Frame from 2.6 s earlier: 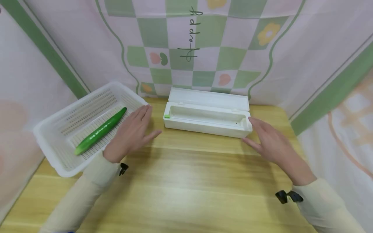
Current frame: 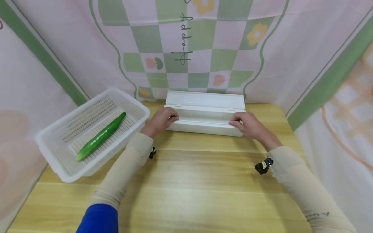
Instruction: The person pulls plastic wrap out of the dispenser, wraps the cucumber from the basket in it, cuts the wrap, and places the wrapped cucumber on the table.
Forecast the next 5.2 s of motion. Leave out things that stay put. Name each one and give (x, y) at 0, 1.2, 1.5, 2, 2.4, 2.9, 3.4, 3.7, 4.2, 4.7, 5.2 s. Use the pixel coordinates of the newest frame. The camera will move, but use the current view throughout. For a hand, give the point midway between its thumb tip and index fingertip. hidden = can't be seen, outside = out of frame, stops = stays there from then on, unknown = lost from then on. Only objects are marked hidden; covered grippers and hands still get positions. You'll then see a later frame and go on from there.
clear plastic wrap sheet: (204, 120) (204, 117) (204, 117) (204, 115) (204, 114) (205, 114) (205, 113) (206, 112) (208, 109) (208, 106) (212, 100)
left hand: (187, 120) (187, 117) (187, 116) (185, 115) (183, 114) (181, 113) (179, 110) (179, 108) (179, 103) (178, 97) (178, 86)
right hand: (238, 125) (238, 116) (236, 120) (239, 118) (241, 118) (245, 117) (247, 113) (250, 111) (254, 105) (259, 97) (268, 84)

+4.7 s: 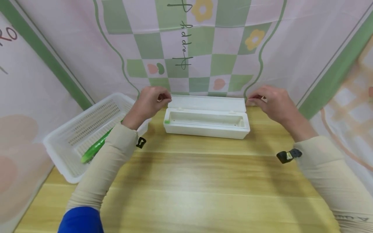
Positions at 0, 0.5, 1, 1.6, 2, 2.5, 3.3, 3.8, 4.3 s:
clear plastic wrap sheet: (208, 109) (211, 103) (214, 108) (211, 133) (207, 152) (205, 158) (203, 158) (204, 162) (204, 161)
left hand: (178, 100) (178, 90) (178, 101) (166, 144) (166, 173) (168, 184) (174, 182) (173, 183) (168, 170)
right hand: (257, 100) (266, 87) (274, 91) (280, 143) (265, 181) (252, 194) (243, 188) (248, 193) (252, 163)

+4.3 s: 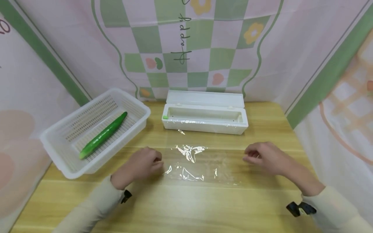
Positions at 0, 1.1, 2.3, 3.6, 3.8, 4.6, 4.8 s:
green cucumber: (104, 135) (104, 135) (104, 136) (101, 132) (99, 129) (110, 120) (116, 119)
left hand: (167, 165) (126, 122) (103, 139) (100, 137) (98, 133) (105, 126) (113, 126)
right hand: (251, 158) (253, 124) stops

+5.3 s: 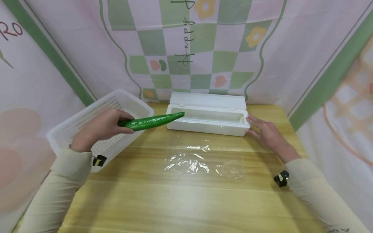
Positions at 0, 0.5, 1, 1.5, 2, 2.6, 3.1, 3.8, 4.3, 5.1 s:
green cucumber: (149, 122) (171, 131) (188, 140) (205, 151) (210, 158) (210, 162) stops
left hand: (142, 128) (162, 134) (179, 141) (195, 152) (202, 159) (204, 163) (204, 163) (196, 157) (182, 169) (181, 171)
right hand: (254, 125) (254, 125) (254, 125) (254, 125) (254, 125) (254, 125) (254, 125) (242, 142) (241, 170) (244, 177)

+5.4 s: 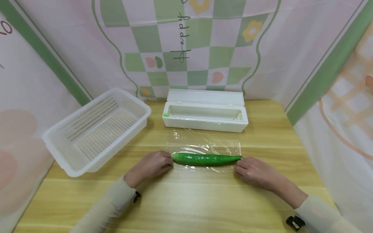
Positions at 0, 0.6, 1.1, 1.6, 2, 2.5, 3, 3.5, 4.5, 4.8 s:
clear plastic wrap sheet: (204, 151) (204, 149) (205, 148) (204, 147) (204, 147) (204, 145) stops
left hand: (180, 167) (180, 164) (181, 160) (182, 159) (183, 157) (184, 152) (186, 151) (189, 155) stops
right hand: (242, 172) (245, 165) (244, 161) (242, 159) (244, 159) (243, 157) (242, 157) (241, 154) (246, 147) (246, 147)

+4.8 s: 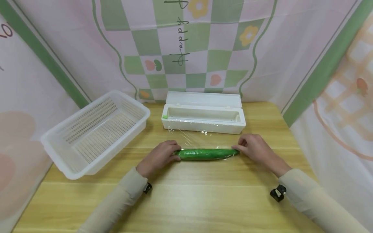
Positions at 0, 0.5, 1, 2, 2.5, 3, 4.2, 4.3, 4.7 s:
left hand: (189, 156) (189, 156) (190, 155) (192, 151) (204, 153) (201, 151) (200, 149) stops
right hand: (244, 148) (245, 146) (241, 142) (220, 156) (219, 155) (218, 154) (220, 151) stops

